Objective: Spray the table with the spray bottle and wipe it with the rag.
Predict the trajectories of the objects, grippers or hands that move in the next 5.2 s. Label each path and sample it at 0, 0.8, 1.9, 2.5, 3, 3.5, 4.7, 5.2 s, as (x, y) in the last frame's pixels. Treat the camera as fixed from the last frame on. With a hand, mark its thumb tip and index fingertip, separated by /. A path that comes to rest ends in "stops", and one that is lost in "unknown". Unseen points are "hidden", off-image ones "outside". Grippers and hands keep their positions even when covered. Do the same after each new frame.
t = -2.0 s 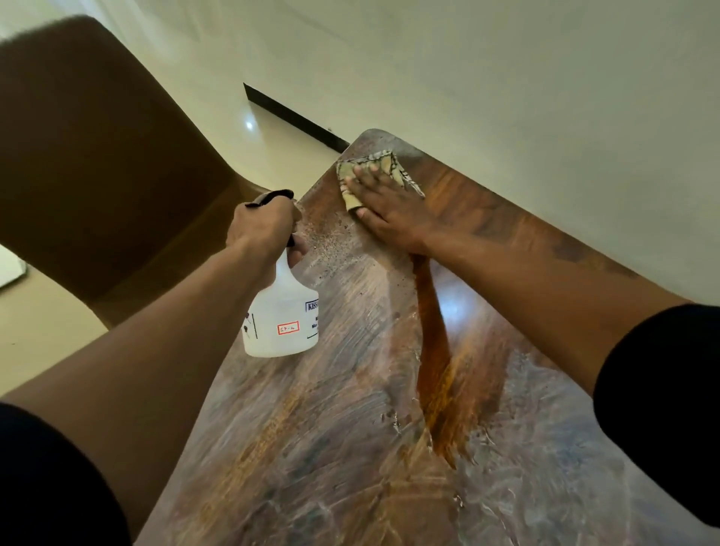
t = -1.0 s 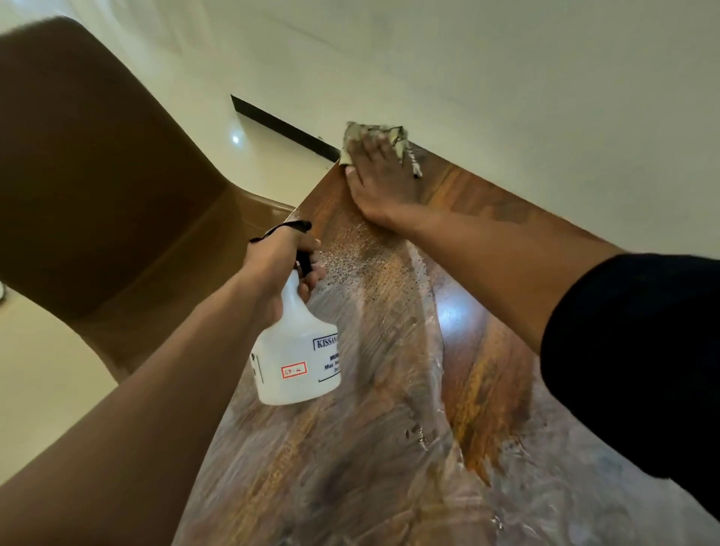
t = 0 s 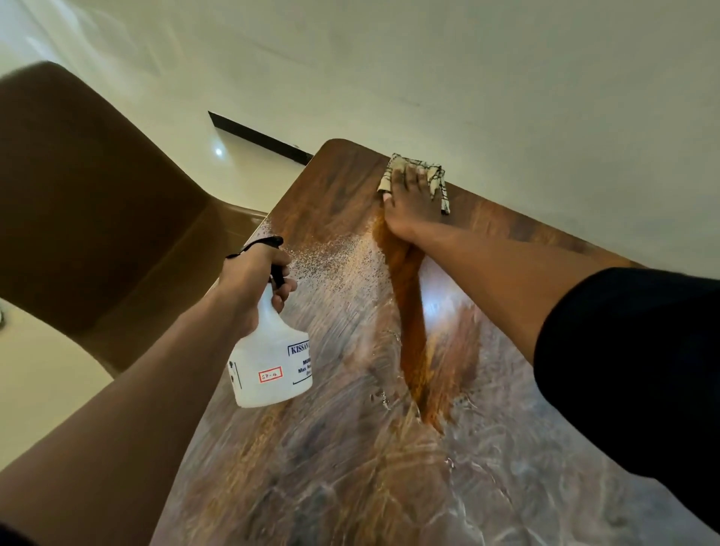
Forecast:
white spray bottle with black trigger: (270, 337) (254, 318) (191, 446) (200, 453) (215, 449) (255, 450) outside outside
beige checked rag: (414, 184) (351, 156) (306, 223) (246, 265) (259, 293) (395, 239) (212, 334) (156, 434)
left hand: (289, 265)/(287, 273) (271, 250)/(268, 254) (200, 359)/(201, 363) (204, 364)/(202, 354) (215, 361)/(222, 341) (265, 356)/(267, 355) (139, 503)/(136, 484) (133, 542)/(129, 543)
right hand: (387, 195)/(399, 169) (324, 169)/(340, 140) (287, 253)/(285, 212) (238, 296)/(221, 259) (250, 335)/(235, 296) (367, 260)/(377, 225) (212, 374)/(190, 330) (155, 496)/(121, 454)

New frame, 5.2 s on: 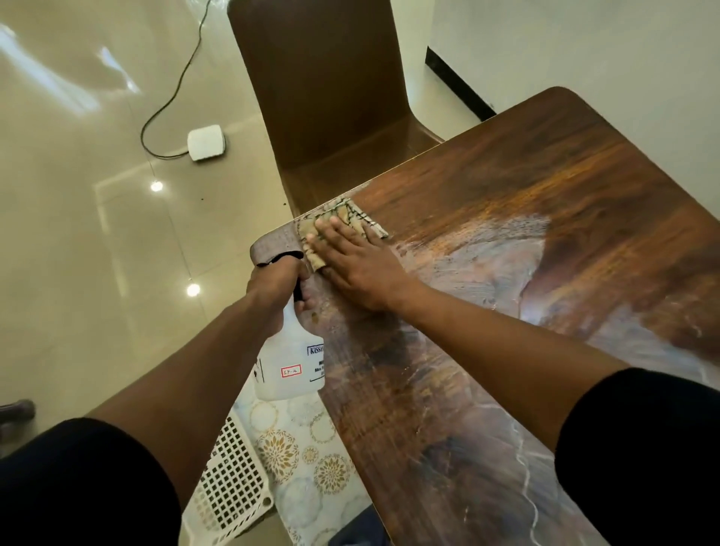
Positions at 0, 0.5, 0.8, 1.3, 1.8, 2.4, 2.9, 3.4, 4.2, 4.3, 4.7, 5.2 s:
white spray bottle with black trigger: (290, 335) (280, 352) (280, 355) (261, 357) (239, 369) (235, 374) (228, 381) (248, 363) (261, 397) (261, 409) (255, 429) (262, 466)
beige checked rag: (339, 230) (364, 204) (341, 212) (288, 239) (316, 224) (284, 235) (319, 210) (372, 187) (366, 240) (370, 243) (282, 297) (330, 354)
left hand: (304, 279)/(305, 276) (290, 290)/(291, 269) (285, 293)/(282, 266) (269, 299)/(268, 295) (245, 306)/(246, 304) (240, 311)/(240, 302) (235, 318)/(234, 312) (260, 304)/(261, 302) (273, 331)/(276, 322) (274, 341)/(275, 326) (264, 358)/(266, 358) (275, 384)/(278, 370)
right hand: (324, 263)/(314, 231) (339, 229)/(338, 195) (328, 238)/(320, 205) (276, 275)/(263, 242) (295, 250)/(291, 217) (267, 262)/(259, 228) (294, 227)/(297, 199) (351, 203)/(355, 174) (348, 267)/(348, 232) (346, 267)/(350, 233) (279, 336)/(265, 300) (320, 400)/(313, 355)

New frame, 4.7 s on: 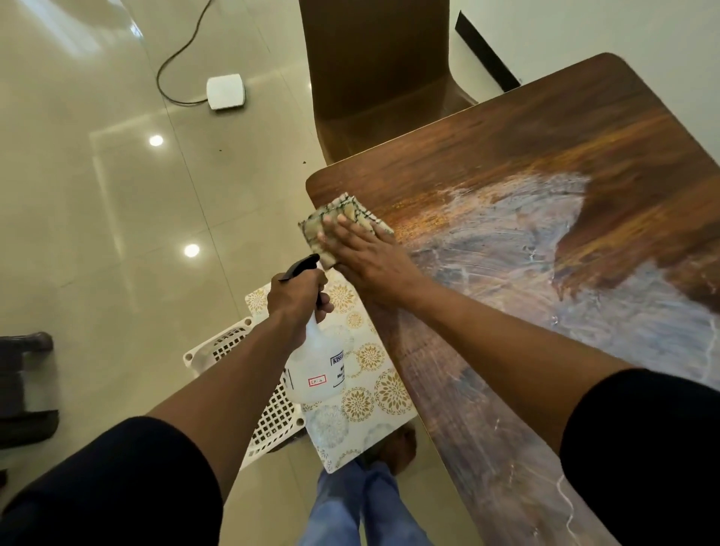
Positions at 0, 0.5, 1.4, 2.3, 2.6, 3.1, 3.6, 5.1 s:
white spray bottle with black trigger: (313, 343) (321, 373) (341, 411) (402, 513) (396, 516) outside outside outside
beige checked rag: (342, 227) (387, 280) (430, 341) (454, 393) (418, 330) (500, 463) (497, 461) outside
left hand: (321, 282)/(324, 281) (334, 305)/(336, 291) (359, 339)/(360, 333) (402, 427)/(408, 422) (400, 428)/(400, 421) (423, 476)/(425, 471) (406, 482)/(408, 469) outside
right hand: (337, 263)/(325, 229) (376, 320)/(371, 280) (409, 380)/(415, 336) (434, 445)/(440, 392) (396, 373)/(400, 327) (469, 507)/(485, 458) (468, 502)/(483, 455) outside

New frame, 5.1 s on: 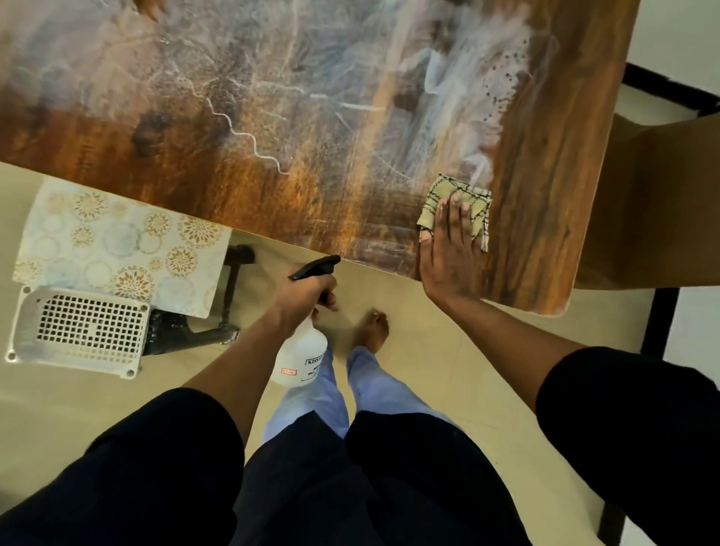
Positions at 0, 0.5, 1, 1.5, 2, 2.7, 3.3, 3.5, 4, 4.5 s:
white spray bottle with black trigger: (303, 335) (293, 338) (318, 332) (263, 330) (239, 304) (328, 243) (340, 230) (344, 230) (350, 223) (310, 224)
beige checked rag: (457, 211) (345, 229) (447, 248) (310, 214) (366, 207) (400, 185) (469, 162) (463, 161) (430, 143) (467, 118)
left hand: (330, 284)/(335, 282) (297, 282)/(299, 283) (326, 276)/(323, 274) (269, 272)/(268, 274) (279, 254)/(283, 257) (358, 192)/(360, 196) (368, 179)/(368, 184) (376, 180)/(379, 185) (372, 168)/(377, 166) (325, 165)/(329, 168)
right hand: (430, 232)/(450, 202) (331, 269)/(329, 229) (429, 284)/(436, 247) (302, 257)/(294, 220) (349, 245)/(352, 206) (373, 220)/(379, 186) (442, 191)/(454, 157) (448, 196)/(448, 160) (406, 177)/(411, 143) (437, 143)/(453, 106)

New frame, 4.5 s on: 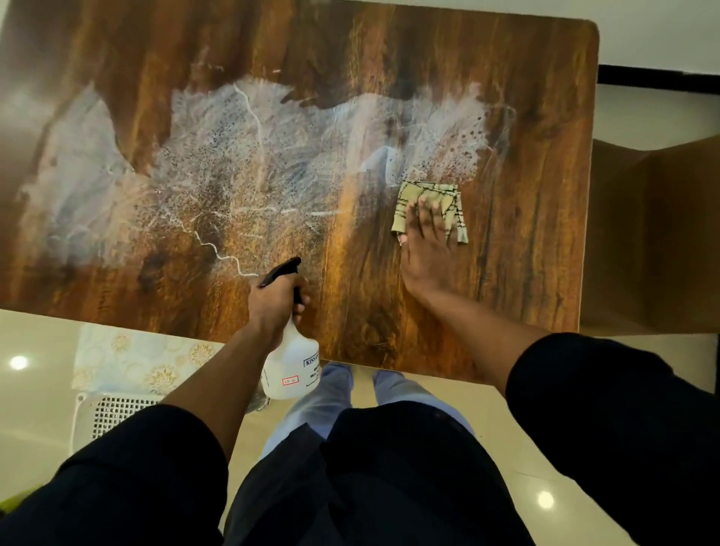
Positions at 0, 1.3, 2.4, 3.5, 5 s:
white spray bottle with black trigger: (290, 342) (197, 327) (317, 274) (384, 227) (381, 201)
beige checked rag: (431, 211) (307, 230) (466, 187) (489, 163) (530, 80)
left hand: (299, 284)/(303, 285) (213, 276)/(219, 279) (342, 223)/(344, 227) (410, 180)/(410, 186) (397, 154)/(402, 157)
right hand: (406, 238)/(416, 202) (293, 262)/(294, 228) (430, 207)/(454, 174) (469, 198)/(471, 165) (505, 104)/(519, 71)

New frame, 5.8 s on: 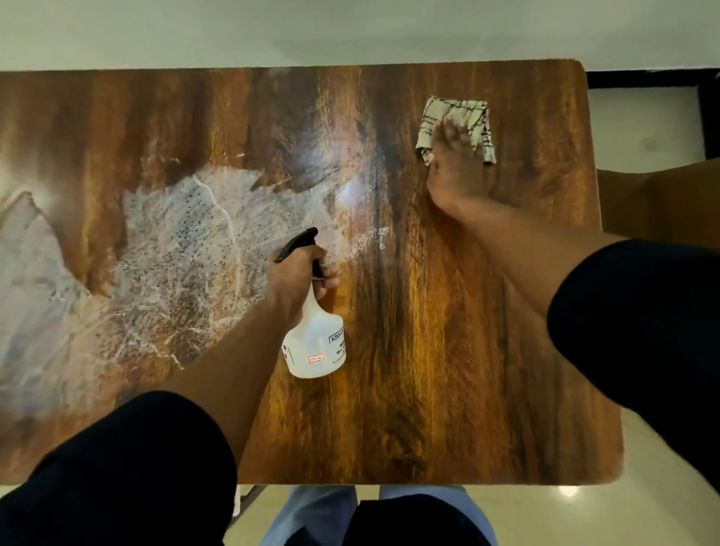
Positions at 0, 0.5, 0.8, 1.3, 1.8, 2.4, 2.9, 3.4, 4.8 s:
white spray bottle with black trigger: (313, 317) (295, 320) (288, 330) (271, 349) (254, 353) (227, 360) (218, 415) (184, 458) (140, 477)
beige checked rag: (456, 131) (337, 189) (383, 181) (418, 212) (350, 243) (319, 239) (279, 303) (304, 298) (231, 318)
left hand: (322, 257)/(326, 259) (304, 258)/(308, 264) (302, 268)/(303, 275) (286, 287)/(289, 293) (273, 289)/(276, 291) (238, 295)/(238, 282) (230, 354)/(238, 353) (199, 388)/(206, 385) (142, 401)/(149, 402)
right hand: (433, 158)/(443, 118) (342, 225)/(323, 188) (361, 217)/(361, 175) (399, 242)/(404, 205) (332, 271)/(347, 227) (297, 261)/(307, 221) (255, 336)/(259, 291) (273, 319)/(289, 278) (194, 345)/(216, 299)

